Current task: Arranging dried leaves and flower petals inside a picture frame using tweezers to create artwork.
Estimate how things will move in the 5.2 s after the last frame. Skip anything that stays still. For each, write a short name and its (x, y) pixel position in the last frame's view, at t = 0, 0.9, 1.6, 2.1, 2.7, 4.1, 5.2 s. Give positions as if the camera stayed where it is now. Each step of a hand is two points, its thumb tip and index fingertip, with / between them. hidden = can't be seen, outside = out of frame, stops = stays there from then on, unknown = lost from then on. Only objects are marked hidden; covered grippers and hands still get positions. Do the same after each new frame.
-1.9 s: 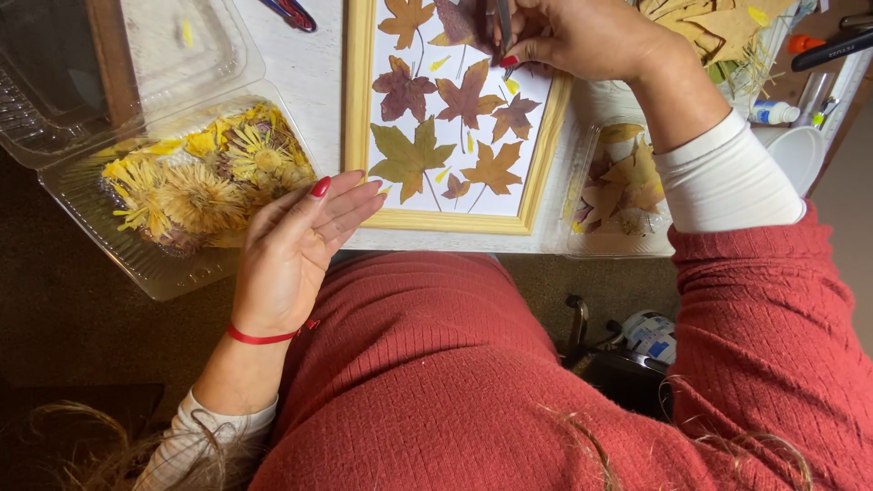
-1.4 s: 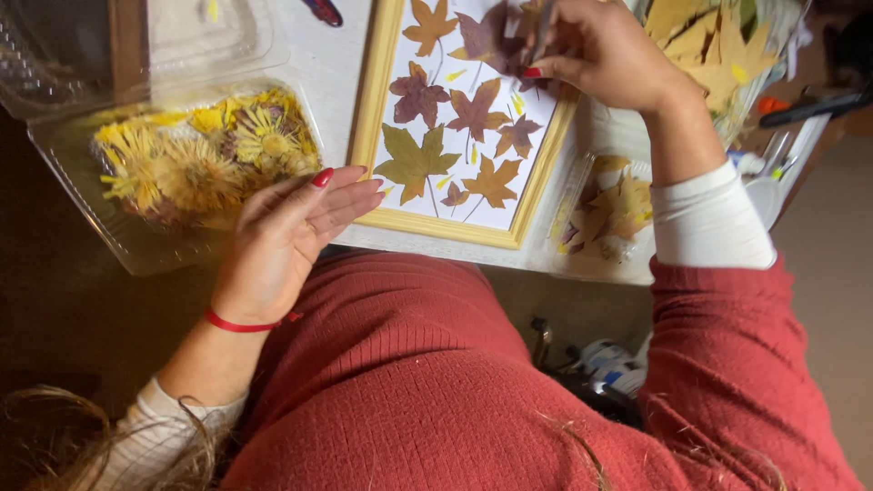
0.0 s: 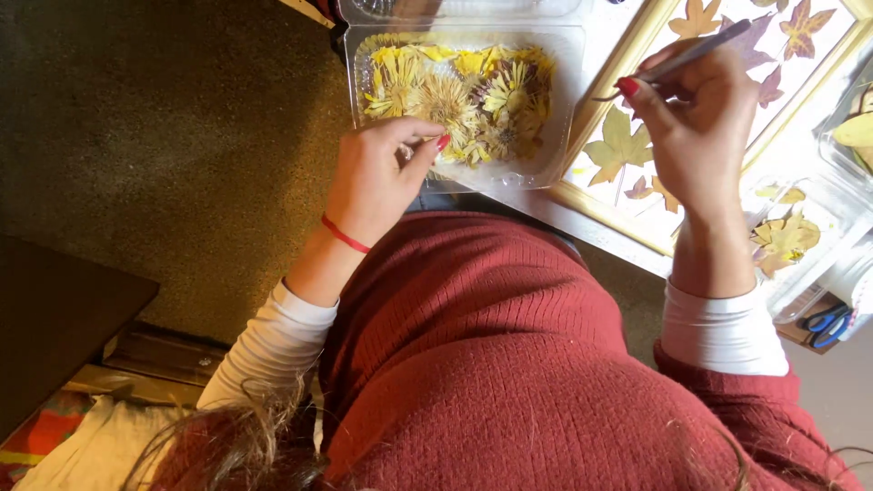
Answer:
metal tweezers: (678, 60) (620, 69) (630, 133) (622, 126) (622, 104) (613, 141) (577, 117)
purple pressed flower: hidden hidden hidden (467, 103) (495, 125) (522, 107) (476, 87)
tan pressed flower: (443, 106) hidden (505, 130) (577, 132) (577, 132) hidden hidden
left hand: (435, 140)/(439, 128) (486, 106)/(481, 105) (488, 108)/(484, 103) (447, 102)/(446, 96) (441, 116)/(451, 110) (477, 127)/(487, 112) (444, 99)/(461, 88)
right hand: (634, 87)/(659, 72) (583, 96)/(598, 86) (607, 155)/(633, 153) (592, 152)/(603, 137) (608, 129)/(598, 129) (555, 148)/(578, 126) (545, 151)/(580, 148)

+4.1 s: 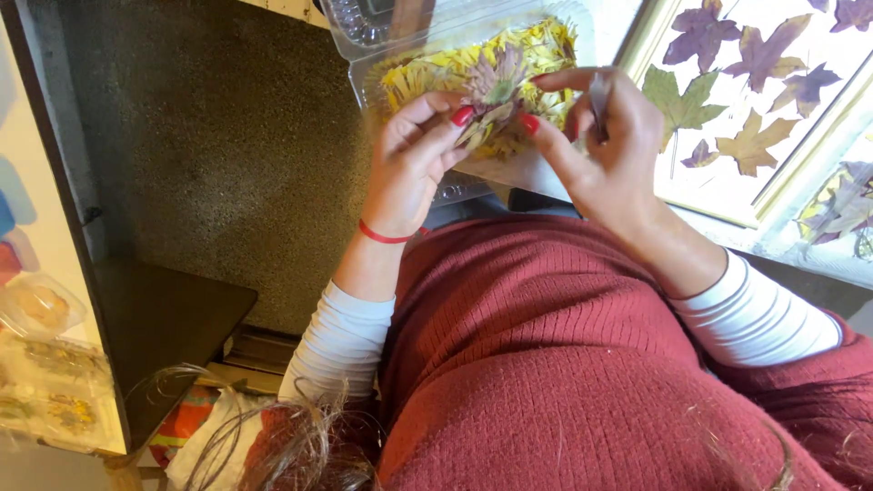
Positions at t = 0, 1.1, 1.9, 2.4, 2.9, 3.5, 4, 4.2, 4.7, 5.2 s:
metal tweezers: (599, 102) (563, 83) (678, 49) (653, 50) (685, 42) (587, 14) (550, 12) (543, 10) (570, 1) (611, 22)
purple pressed flower: (496, 87) (441, 78) (469, 33) (452, 71) (439, 102) stops
left hand: (454, 118)/(462, 101) (412, 98)/(427, 83) (441, 45)/(440, 8) (426, 93)/(425, 93) (499, 155)/(495, 118) (504, 160)/(501, 119) (497, 152)/(499, 117) (496, 148)/(500, 118) (498, 149)/(500, 118) (495, 142)/(497, 113)
right hand: (537, 123)/(556, 94) (537, 127)/(574, 115) (634, 70)/(649, 71) (620, 72)/(636, 69) outside/(675, 24) (582, 36)/(575, 22) (561, 47)/(572, 32) (555, 45)/(564, 29) (558, 37)/(565, 23) (608, 31)/(622, 38)

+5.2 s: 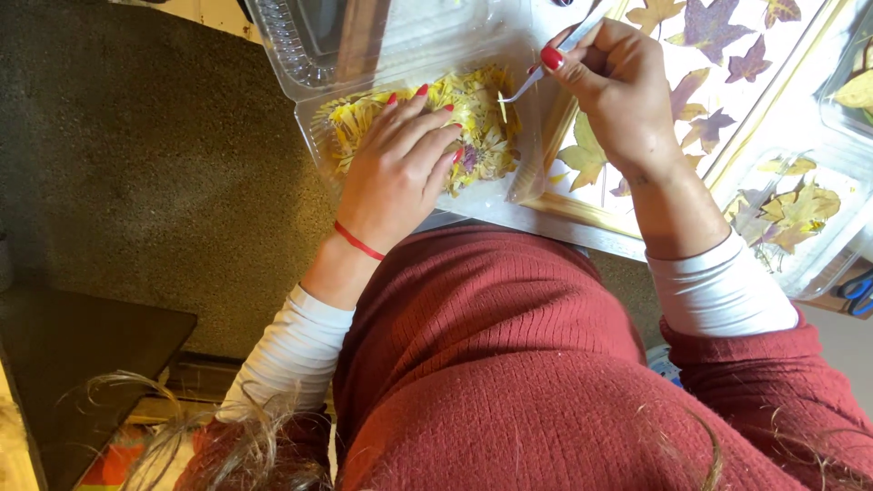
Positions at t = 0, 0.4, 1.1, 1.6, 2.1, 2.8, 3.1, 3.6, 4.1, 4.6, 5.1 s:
metal tweezers: (557, 52) (541, 47) (523, 46) (530, 45) (564, 65) (707, 162) (705, 180) (714, 204) (709, 202) (702, 206) (736, 197)
pale yellow petal cluster: hidden hidden hidden hidden (499, 140) (557, 173) (590, 177) (597, 192) (595, 189) (589, 183) (604, 185)
small yellow petal: hidden hidden hidden hidden hidden hidden hidden hidden hidden (592, 214) (626, 215)
left hand: (453, 158)/(455, 130) (450, 152)/(452, 128) (451, 153)/(451, 129) (450, 149)/(450, 125) (428, 79)/(490, 59) (431, 63)/(629, 83) (477, 56)/(657, 86) (504, 69)/(663, 102) (501, 68)/(661, 103) (508, 61)/(652, 103) (547, 60)/(675, 118)
right hand: (555, 60)/(567, 67) (524, 75)/(530, 70) (519, 71)/(531, 65) (519, 70)/(533, 65) (544, 84)/(558, 74) (675, 182)/(697, 156) (653, 197)/(694, 168) (658, 213)/(698, 189) (653, 211)/(690, 188) (652, 218)/(685, 194) (693, 211)/(724, 187)

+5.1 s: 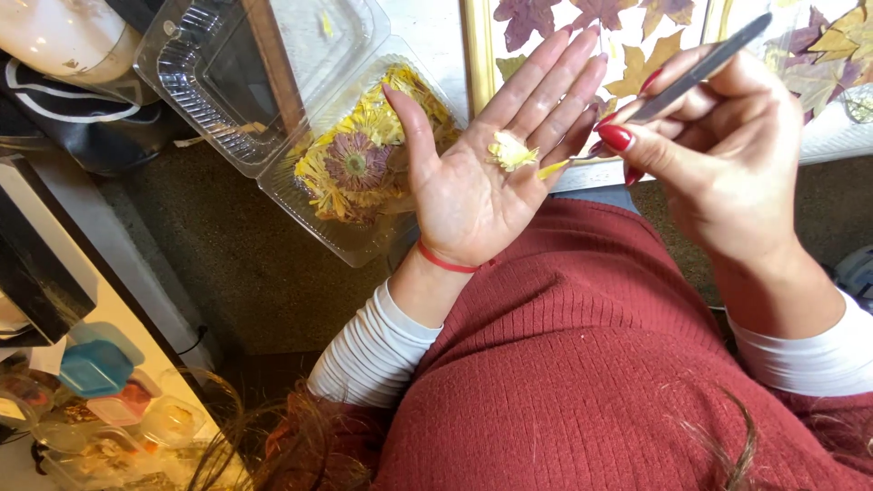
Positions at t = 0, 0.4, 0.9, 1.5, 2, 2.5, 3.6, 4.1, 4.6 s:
metal tweezers: (675, 89) (725, 75) outside outside outside outside outside (671, 50) (654, 66)
pale yellow petal cluster: (511, 151) (505, 169) (505, 167) (519, 162) (523, 156) (522, 155) (527, 133) (534, 140) (532, 141)
small yellow petal: (552, 169) (589, 150) outside outside outside outside hidden hidden hidden
left hand: (374, 83)/(563, 37) (389, 105)/(551, 67) (405, 112)/(547, 77) (429, 109)/(556, 75) (432, 106)/(556, 72) (431, 105)/(559, 68) (415, 88)/(562, 32) (414, 77)/(589, 34) (414, 82)/(588, 39)
right hand: (624, 131)/(658, 82) (675, 117)/(711, 64) outside outside outside outside outside (615, 117)/(683, 34) (599, 124)/(663, 48)

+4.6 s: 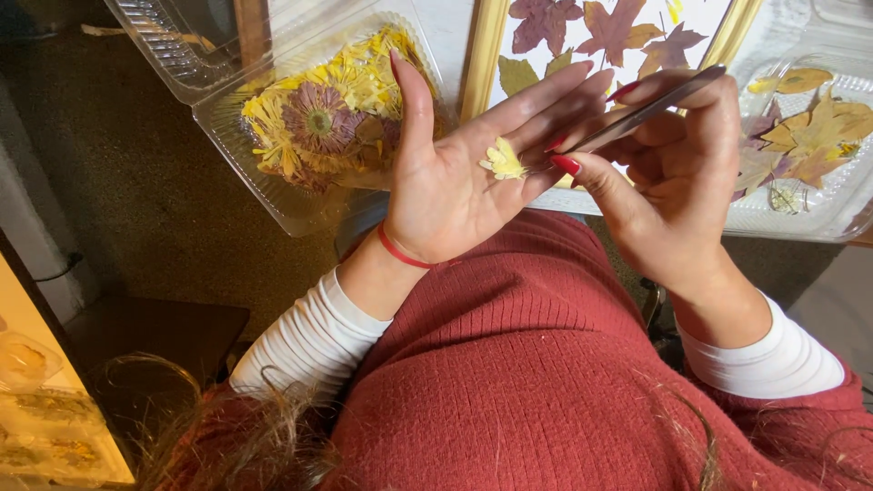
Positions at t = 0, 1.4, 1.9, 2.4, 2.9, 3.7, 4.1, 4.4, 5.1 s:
metal tweezers: (634, 120) (643, 126) (627, 215) (540, 252) (558, 236) (690, 105) (685, 69) (670, 57) (657, 94)
pale yellow petal cluster: (503, 161) (511, 160) (497, 146) (491, 139) (494, 140) (530, 122) (533, 129) (536, 133) (531, 108)
left hand: (394, 61)/(581, 73) (394, 55)/(579, 70) (378, 61)/(550, 63) (357, 72)/(524, 49) (363, 73)/(530, 53) (496, 122)/(554, 32) (524, 161)/(559, 39) (525, 167)/(556, 64) (521, 123)/(548, 35)
right hand: (571, 162)/(647, 106) (576, 164)/(644, 103) (579, 177)/(633, 164) (530, 227)/(536, 213) (536, 203)/(553, 198) (612, 111)/(662, 100) (618, 104)/(662, 79) (601, 102)/(635, 64) (616, 106)/(637, 85)

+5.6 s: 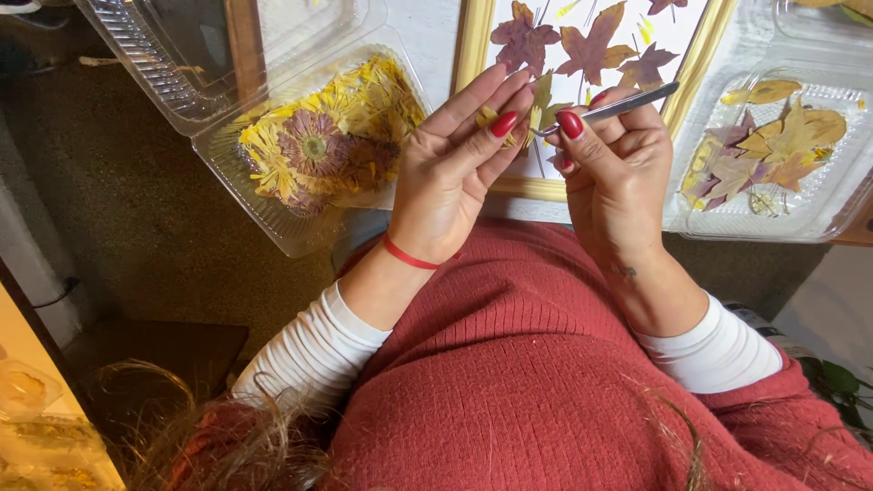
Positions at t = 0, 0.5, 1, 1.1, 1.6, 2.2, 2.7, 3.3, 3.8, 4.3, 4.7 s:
metal tweezers: (611, 106) (652, 69) outside outside outside outside outside (647, 33) (646, 76) (630, 67) (611, 66)
pale yellow petal cluster: (496, 125) (483, 121) (478, 132) (476, 132) (481, 136) (480, 135) (477, 128) (503, 121) (509, 138) (517, 135) (518, 139)
small yellow petal: (533, 120) (564, 83) outside outside outside outside (570, 6) (570, 6) (570, 6) (570, 6) hidden
left hand: (497, 127)/(499, 65) (482, 125)/(481, 65) (458, 122)/(476, 75) (457, 122)/(477, 77) (458, 124)/(480, 80) (457, 122)/(483, 79) (443, 115)/(479, 70) (474, 119)/(510, 64) (506, 138)/(529, 81) stops
right hand: (574, 122)/(596, 100) (608, 80)/(628, 66) outside outside outside outside outside (599, 80)/(620, 47) (597, 117)/(630, 70) (579, 109)/(614, 72) (563, 109)/(593, 64)

